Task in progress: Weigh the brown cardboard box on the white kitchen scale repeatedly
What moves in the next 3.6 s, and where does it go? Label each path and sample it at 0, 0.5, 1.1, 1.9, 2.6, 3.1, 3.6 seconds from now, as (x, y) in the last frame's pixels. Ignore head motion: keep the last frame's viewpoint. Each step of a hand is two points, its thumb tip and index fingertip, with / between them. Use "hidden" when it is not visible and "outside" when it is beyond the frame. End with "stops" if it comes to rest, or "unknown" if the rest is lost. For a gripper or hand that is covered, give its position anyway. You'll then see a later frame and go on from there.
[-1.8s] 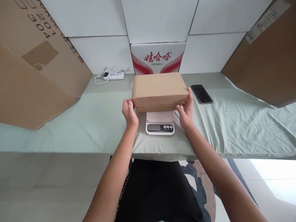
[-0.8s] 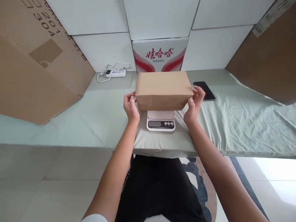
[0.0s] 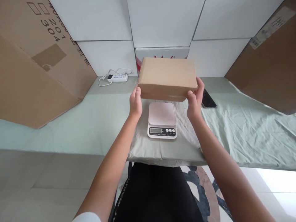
small brown cardboard box: (167, 78) (165, 87) (165, 88) (167, 86) (170, 100) (169, 100) (169, 98)
left hand: (138, 86)/(144, 87) (142, 89)/(147, 89) (138, 89)/(143, 88) (143, 89)/(149, 88) (139, 111)/(144, 103) (139, 110)/(143, 103) (136, 105)/(143, 97)
right hand: (187, 93)/(192, 78) (177, 95)/(184, 83) (178, 95)/(187, 85) (178, 95)/(185, 83) (185, 117)/(197, 98) (184, 117)/(196, 98) (188, 112)/(197, 92)

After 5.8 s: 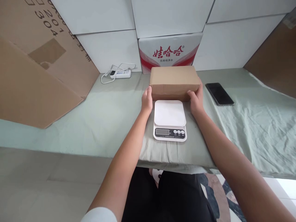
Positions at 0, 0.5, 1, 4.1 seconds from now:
small brown cardboard box: (174, 83) (178, 76) (182, 97) (184, 95)
right hand: (186, 92)/(193, 78) (192, 95)/(205, 73) (199, 118)/(216, 93) (202, 117)/(217, 90)

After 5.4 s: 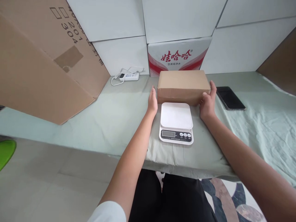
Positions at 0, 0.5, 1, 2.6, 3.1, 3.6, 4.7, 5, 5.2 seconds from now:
small brown cardboard box: (183, 86) (183, 86) (181, 86) (187, 101) (187, 89) (180, 84) stops
right hand: (200, 94)/(208, 82) (200, 93)/(207, 82) (193, 96)/(198, 81) (219, 116)/(224, 96) (214, 109)/(228, 80) (197, 100)/(209, 77) (193, 96)/(204, 78) (199, 98)/(206, 81) (197, 98)/(204, 82)

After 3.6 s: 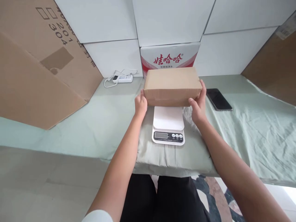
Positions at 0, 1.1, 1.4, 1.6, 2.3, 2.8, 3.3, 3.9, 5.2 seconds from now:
small brown cardboard box: (172, 86) (172, 88) (173, 88) (173, 88) (176, 80) (177, 102) (176, 104) (176, 102) (171, 88)
left hand: (142, 86)/(145, 99) (151, 90)/(151, 91) (147, 92)/(148, 96) (151, 92)/(150, 94) (144, 91)/(150, 88) (139, 117)/(148, 111) (132, 116)/(136, 105) (142, 113)/(149, 114) (131, 89)/(132, 88)
right hand: (188, 101)/(199, 79) (185, 98)/(195, 80) (190, 99)/(197, 83) (188, 99)/(195, 84) (193, 103)/(206, 78) (195, 128)/(211, 103) (212, 123)/(223, 102) (205, 123)/(214, 98) (205, 92)/(211, 79)

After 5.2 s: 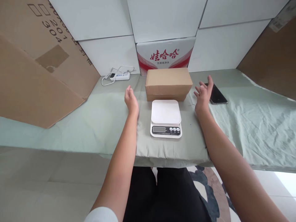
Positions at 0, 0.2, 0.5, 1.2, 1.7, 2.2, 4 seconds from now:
small brown cardboard box: (168, 84) (168, 84) (168, 84) (167, 78) (171, 92) (172, 98) (166, 83)
left hand: (128, 87)/(130, 85) (140, 87)/(143, 88) (142, 86)/(142, 86) (143, 88)/(142, 80) (144, 108)/(143, 92) (145, 111)/(146, 97) (127, 84)/(130, 82)
right hand: (201, 87)/(207, 74) (191, 88)/(196, 78) (187, 89)/(190, 78) (184, 93)/(191, 73) (191, 112)/(206, 87) (194, 111)/(201, 91) (203, 79)/(204, 70)

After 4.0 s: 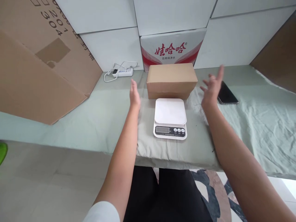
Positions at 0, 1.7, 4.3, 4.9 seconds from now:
small brown cardboard box: (171, 81) (171, 81) (178, 82) (178, 96)
left hand: (130, 81)/(134, 79) (129, 112)/(140, 95) (133, 100)/(145, 86) (132, 112)/(144, 99)
right hand: (213, 76)/(214, 67) (222, 112)/(234, 85) (209, 100)/(214, 73) (209, 114)/(216, 90)

